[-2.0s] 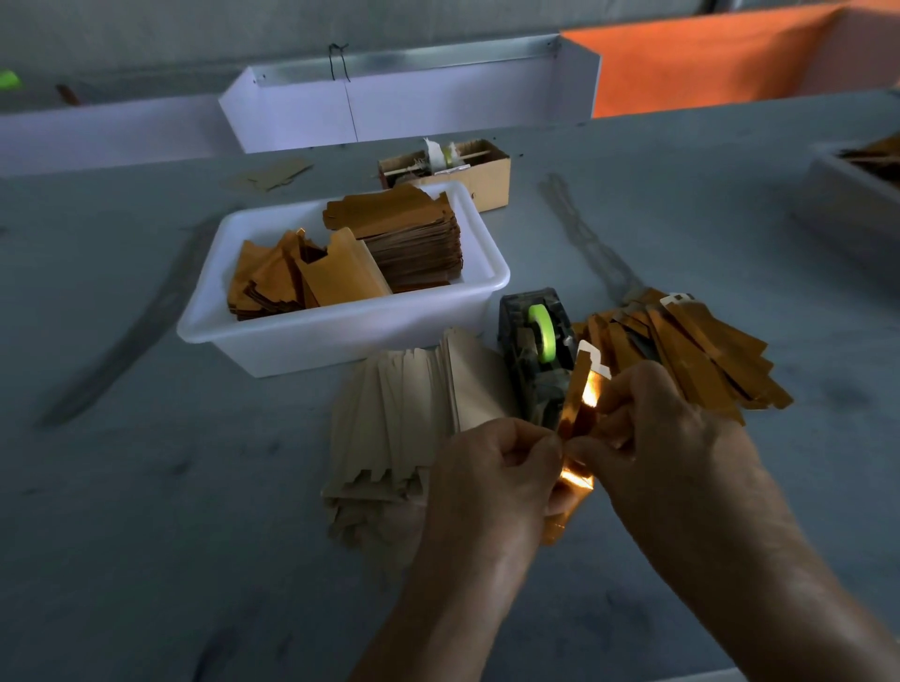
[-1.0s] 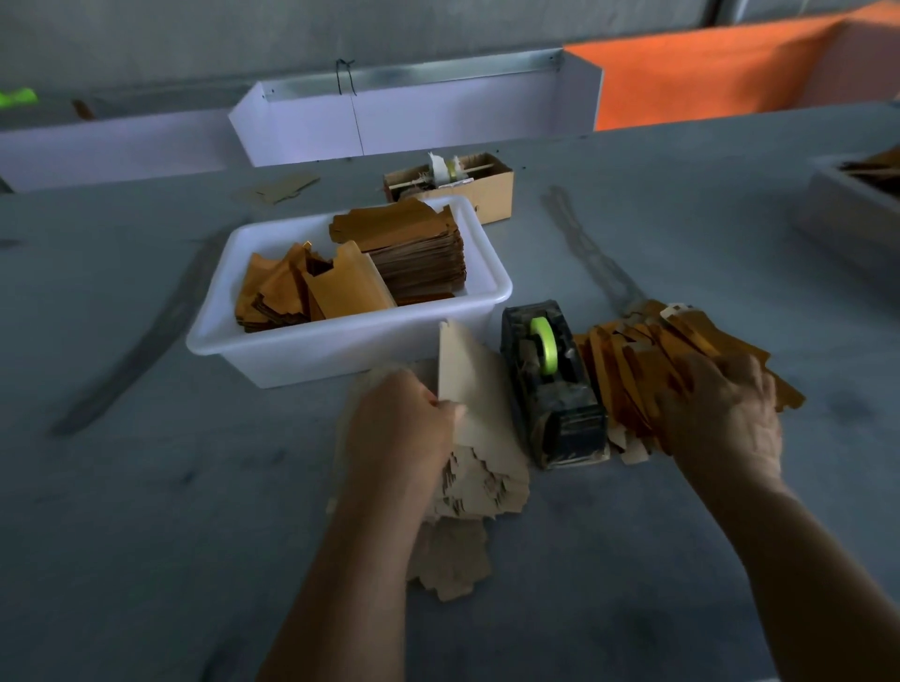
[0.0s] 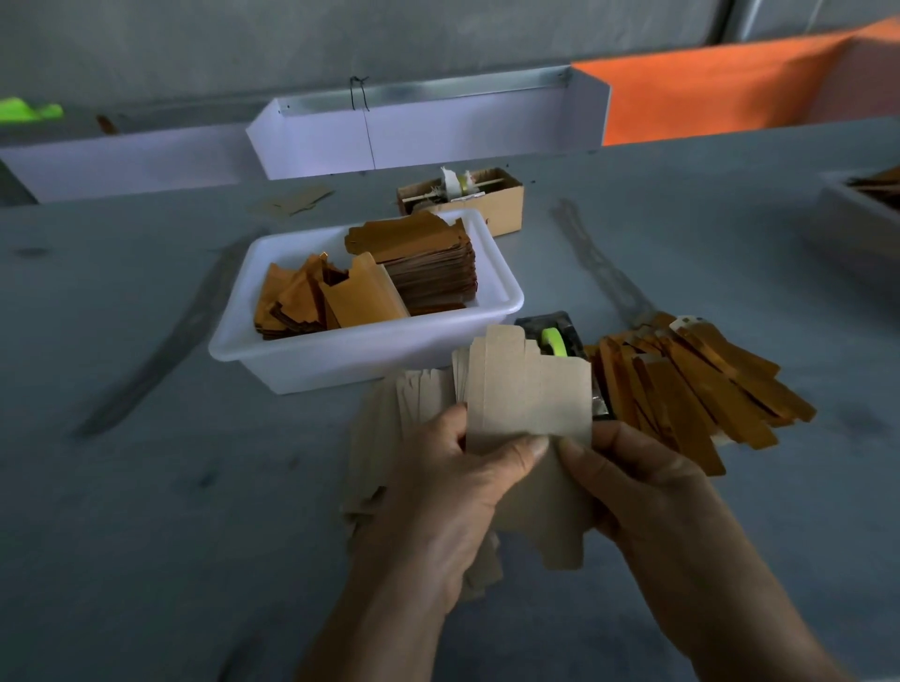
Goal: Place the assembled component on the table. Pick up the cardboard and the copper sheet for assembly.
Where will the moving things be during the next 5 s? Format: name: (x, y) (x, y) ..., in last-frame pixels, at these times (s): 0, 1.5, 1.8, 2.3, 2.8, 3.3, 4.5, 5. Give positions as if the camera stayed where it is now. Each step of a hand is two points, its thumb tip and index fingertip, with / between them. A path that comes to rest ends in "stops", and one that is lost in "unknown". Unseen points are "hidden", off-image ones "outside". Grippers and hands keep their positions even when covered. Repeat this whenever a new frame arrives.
copper foil carton sleeve: (530, 443) (582, 468) (594, 451) (588, 495) (524, 438) (569, 417) (584, 417) (579, 441)
left hand: (545, 430)/(522, 416) (557, 464)/(557, 447) (580, 516)/(563, 481) (572, 472)/(568, 474) (511, 432)/(521, 444) (556, 412)/(562, 418) (567, 401)/(575, 407) (577, 437)/(581, 434)
right hand: (564, 457)/(540, 454) (568, 449)/(559, 434) (573, 431)/(565, 458) (578, 441)/(559, 458) (590, 400)/(585, 406) (574, 405)/(571, 415) (595, 438)/(593, 447) (601, 443)/(581, 439)

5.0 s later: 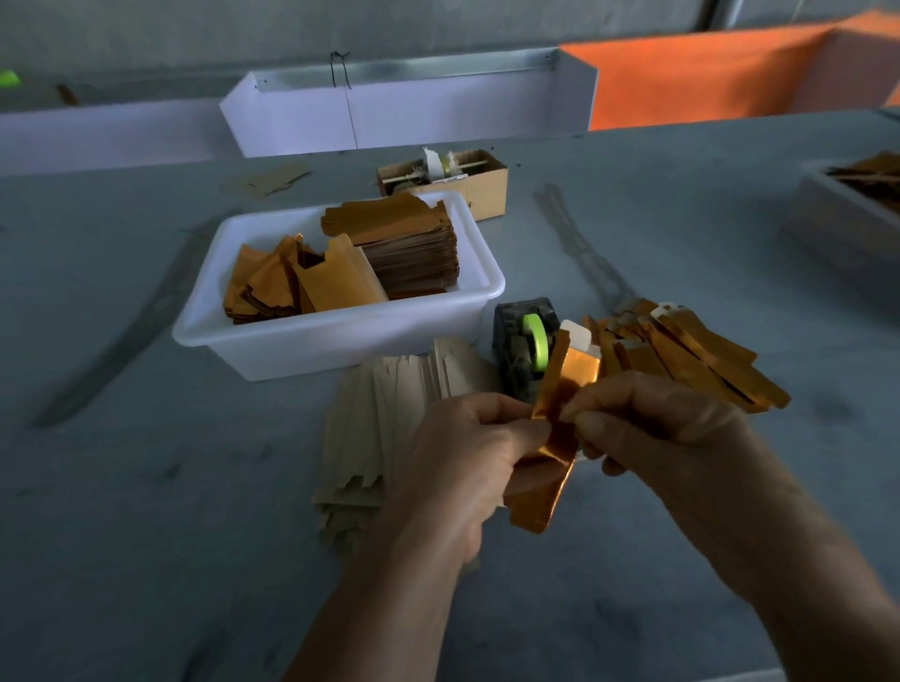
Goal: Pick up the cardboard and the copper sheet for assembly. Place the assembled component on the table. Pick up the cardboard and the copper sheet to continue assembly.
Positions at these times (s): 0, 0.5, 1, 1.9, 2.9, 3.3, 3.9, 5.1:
copper foil carton sleeve: (557, 429) (568, 453) (567, 434) (637, 404) (657, 409) stops
copper foil carton sleeve: hidden hidden hidden hidden (500, 411) (503, 425) (506, 434) (554, 461)
left hand: (556, 424)/(560, 421) (561, 437)/(578, 442) (547, 421)/(570, 444) (494, 392)/(464, 393) (463, 410)/(455, 427) (521, 428)/(492, 402) (518, 444)/(521, 431) (534, 448)/(536, 427)
right hand: (579, 431)/(559, 427) (558, 435)/(569, 354) (551, 428)/(577, 363) (627, 383)/(626, 372) (544, 425)/(527, 410) (538, 463)/(519, 445) (514, 456)/(533, 448) (538, 440)/(535, 424)

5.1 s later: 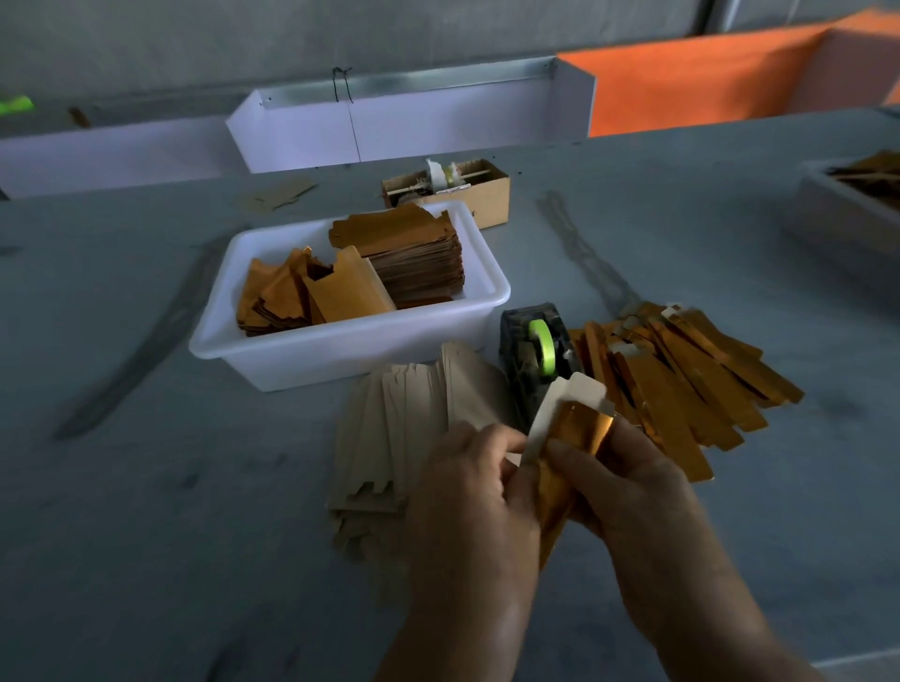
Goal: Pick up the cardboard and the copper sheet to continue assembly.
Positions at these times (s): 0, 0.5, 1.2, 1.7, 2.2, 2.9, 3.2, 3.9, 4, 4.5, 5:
copper foil carton sleeve: (564, 464) (575, 446) (505, 419) (554, 420) (553, 420) (576, 415) (577, 432) (581, 451) (582, 453) (595, 440) (571, 441)
left hand: (545, 451)/(545, 431) (573, 540)/(584, 478) (491, 415)/(494, 417) (538, 413)/(547, 417) (540, 411)/(549, 419) (567, 398)/(567, 400) (564, 427)/(568, 427) (578, 436)/(588, 436) (584, 424)/(590, 438) (576, 427)/(598, 453) (545, 421)/(561, 429)
right hand: (548, 444)/(545, 428) (553, 434)/(543, 454) (583, 392)/(581, 408) (556, 390)/(555, 404) (577, 411)/(583, 430) (604, 411)/(603, 418) (605, 431)/(590, 428) (570, 432)/(597, 404) (570, 433)/(596, 407) (573, 423)/(603, 396) (560, 447)/(551, 425)

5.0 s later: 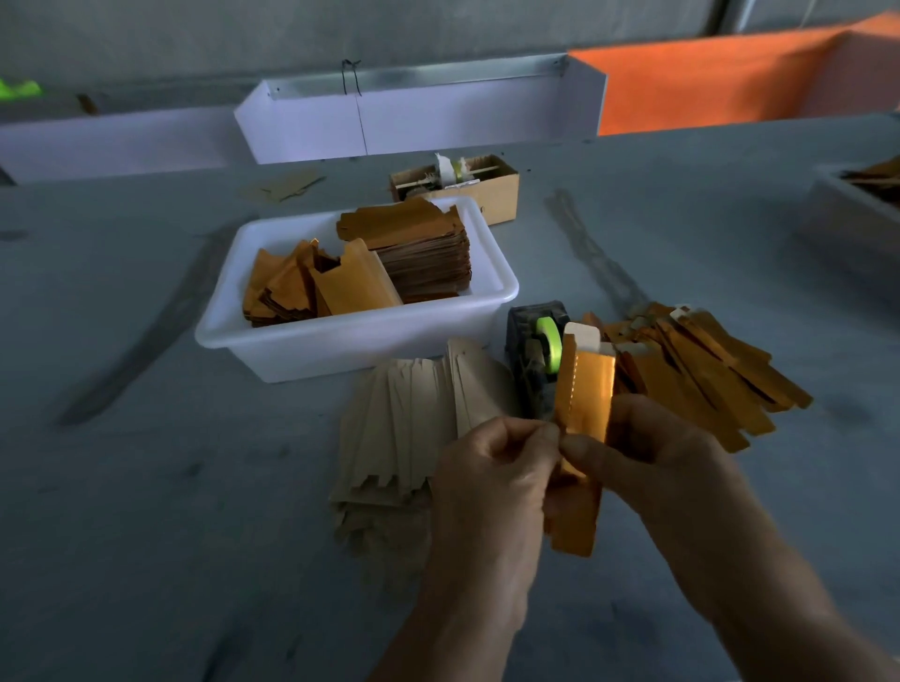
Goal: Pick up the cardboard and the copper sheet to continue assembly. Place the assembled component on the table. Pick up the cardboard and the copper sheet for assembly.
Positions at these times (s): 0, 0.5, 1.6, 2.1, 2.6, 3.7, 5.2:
copper foil carton sleeve: (581, 440) (663, 394) (689, 404) stops
copper foil carton sleeve: hidden hidden (525, 424) (527, 433) (524, 439) (577, 435) (550, 407)
left hand: (553, 419)/(570, 428) (500, 406)/(435, 381) (514, 416)/(510, 418) (523, 424)/(515, 416) (534, 418)/(544, 436) (563, 492)/(569, 461) (540, 401)/(540, 416)
right hand: (569, 446)/(559, 423) (662, 381)/(662, 391) (551, 442)/(538, 404) (559, 434)/(554, 446) (554, 451)/(532, 440) (552, 418)/(547, 446) (580, 410)/(587, 432)

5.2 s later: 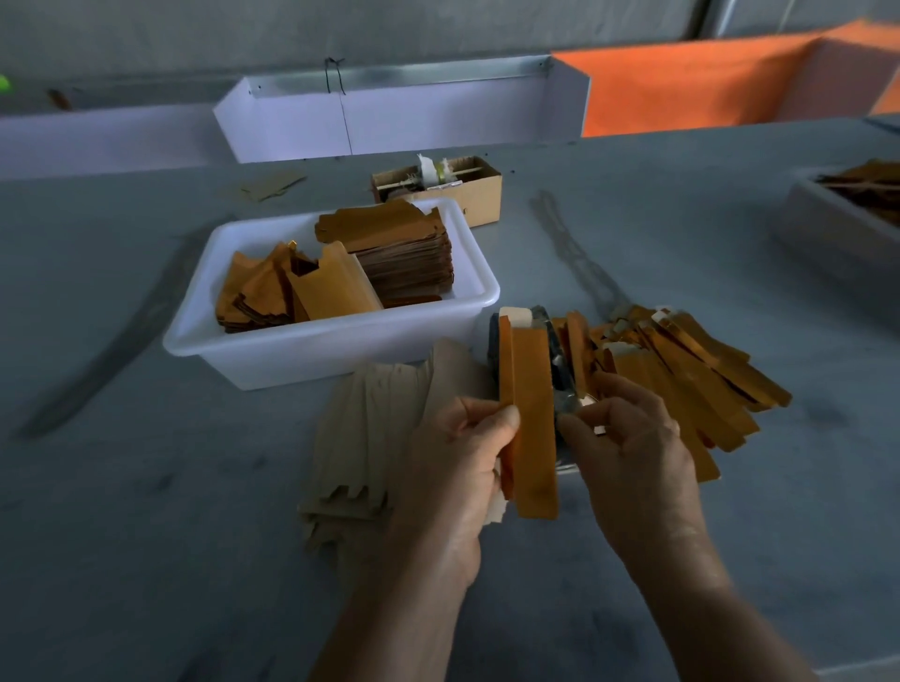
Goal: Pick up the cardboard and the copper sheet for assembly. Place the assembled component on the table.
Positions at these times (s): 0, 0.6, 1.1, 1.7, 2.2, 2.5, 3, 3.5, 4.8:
copper foil carton sleeve: (529, 415) (558, 423) (562, 445) (565, 462) (573, 437) (545, 439) (659, 399) (648, 411) (648, 411)
copper foil carton sleeve: hidden hidden hidden hidden hidden hidden hidden (444, 384) (479, 445)
left hand: (519, 408)/(519, 425) (546, 400)/(546, 412) (556, 437)/(560, 437) (565, 431)/(580, 452) (546, 428)/(569, 456) (536, 429)/(518, 422) (452, 390)/(400, 380) (413, 378)/(406, 402) (489, 438)/(479, 422)
right hand: (560, 417)/(567, 439) (559, 447)/(571, 444) (571, 445)/(554, 441) (552, 439)/(576, 419) (544, 434)/(595, 406) (554, 459)/(562, 414) (653, 372)/(655, 380) (648, 392)/(639, 363) (505, 453)/(523, 454)

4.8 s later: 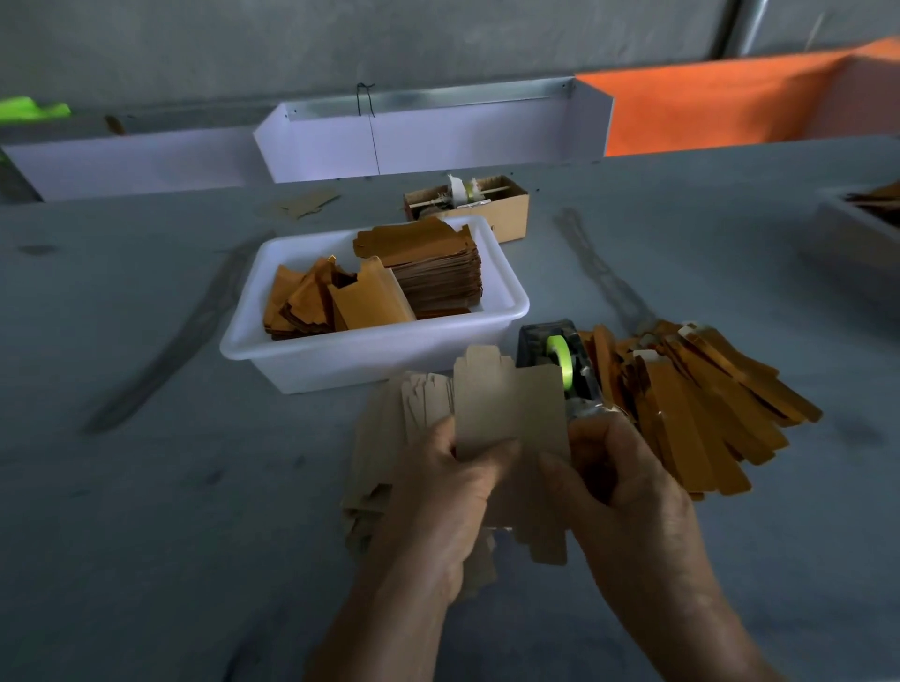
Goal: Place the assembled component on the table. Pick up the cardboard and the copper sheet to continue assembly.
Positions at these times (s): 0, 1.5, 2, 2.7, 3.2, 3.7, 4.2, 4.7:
copper foil carton sleeve: (513, 447) (576, 452) (577, 462) (527, 452) (557, 460) (551, 449) (592, 440) (585, 448)
left hand: (522, 442)/(512, 426) (549, 509)/(541, 452) (559, 463)/(548, 450) (512, 428)/(525, 445) (545, 443)/(551, 453) (536, 436)/(547, 446) (582, 420)/(585, 419) (573, 430)/(579, 426)
right hand: (539, 455)/(556, 455) (553, 446)/(541, 446) (580, 431)/(552, 434) (589, 414)/(588, 419) (575, 410)/(574, 414) (598, 436)/(605, 455) (595, 452)/(601, 460) (638, 440)/(635, 440)

